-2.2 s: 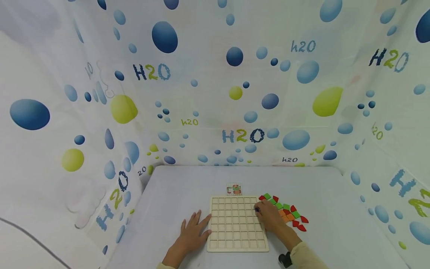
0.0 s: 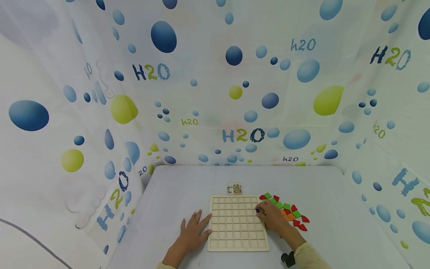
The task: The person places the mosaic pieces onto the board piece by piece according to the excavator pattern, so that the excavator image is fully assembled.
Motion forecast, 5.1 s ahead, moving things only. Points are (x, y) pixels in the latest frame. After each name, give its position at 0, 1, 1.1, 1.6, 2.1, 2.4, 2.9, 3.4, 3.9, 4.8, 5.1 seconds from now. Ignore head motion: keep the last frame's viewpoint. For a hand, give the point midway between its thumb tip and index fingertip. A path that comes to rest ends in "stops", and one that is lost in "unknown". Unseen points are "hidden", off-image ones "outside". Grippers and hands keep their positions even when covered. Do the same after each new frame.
green square mosaic piece: (267, 196) (267, 196) (267, 196) (267, 195) (269, 195) (271, 194) (277, 196) (267, 205) (258, 218) stops
right hand: (251, 212) (264, 196) (263, 195) (264, 195) (264, 194) (265, 194) (271, 195) (260, 207) (251, 220) (254, 218) (259, 215)

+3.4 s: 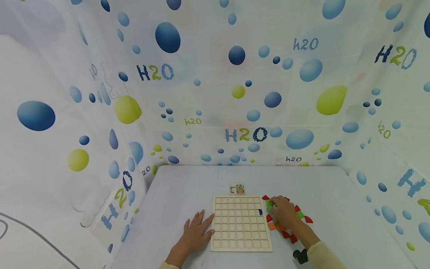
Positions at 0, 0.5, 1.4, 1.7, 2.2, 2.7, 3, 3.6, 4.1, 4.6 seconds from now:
green square mosaic piece: (270, 205) (261, 219) stops
right hand: (263, 207) (254, 220) (257, 218) (262, 215) (262, 220) (268, 216) stops

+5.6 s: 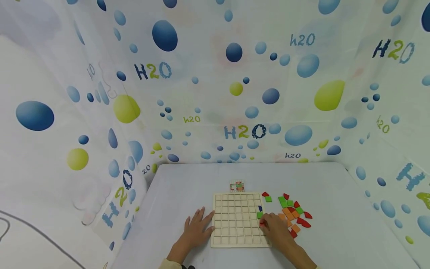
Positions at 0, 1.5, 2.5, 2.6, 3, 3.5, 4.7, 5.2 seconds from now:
red quarter-circle mosaic piece: (265, 194) (265, 194) (265, 195) (266, 195) (269, 194) (267, 194) (273, 196) (269, 217)
right hand: (254, 226) (253, 226) (258, 195) (259, 195) (263, 195) (260, 194) (266, 198) (260, 219)

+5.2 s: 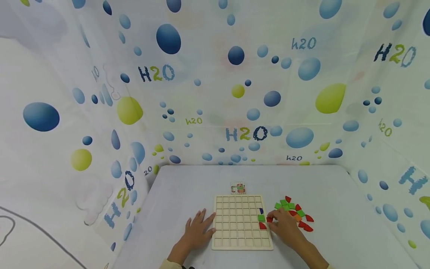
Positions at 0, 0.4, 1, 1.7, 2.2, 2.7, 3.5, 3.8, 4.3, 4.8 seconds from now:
red quarter-circle mosaic piece: (270, 220) (266, 230) (264, 232) stops
right hand: (262, 221) (259, 232) (257, 236) (258, 236) (259, 236) (256, 236) (257, 233) (269, 214) (283, 199) (281, 198)

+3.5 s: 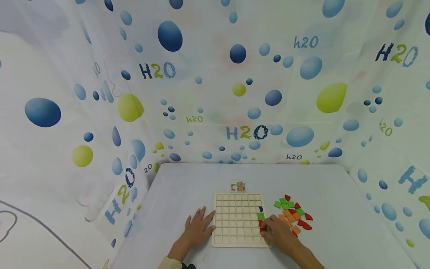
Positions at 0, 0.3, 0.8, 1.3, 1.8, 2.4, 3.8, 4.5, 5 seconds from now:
red quarter-circle mosaic piece: (288, 197) (288, 197) (287, 196) (286, 195) (282, 194) (281, 191) (261, 193) (252, 202) (252, 202)
right hand: (256, 231) (269, 212) (283, 197) (281, 196) (276, 196) (274, 192) (253, 194) (245, 204) (245, 204)

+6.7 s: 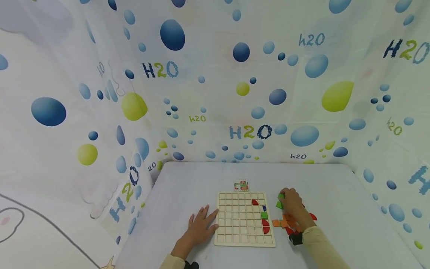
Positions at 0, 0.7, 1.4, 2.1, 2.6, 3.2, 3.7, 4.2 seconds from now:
green square mosaic piece: (281, 197) (271, 195) (256, 207) stops
right hand: (276, 196) (264, 195) (249, 211) (250, 210) (270, 203) (272, 203) (267, 202) (267, 206)

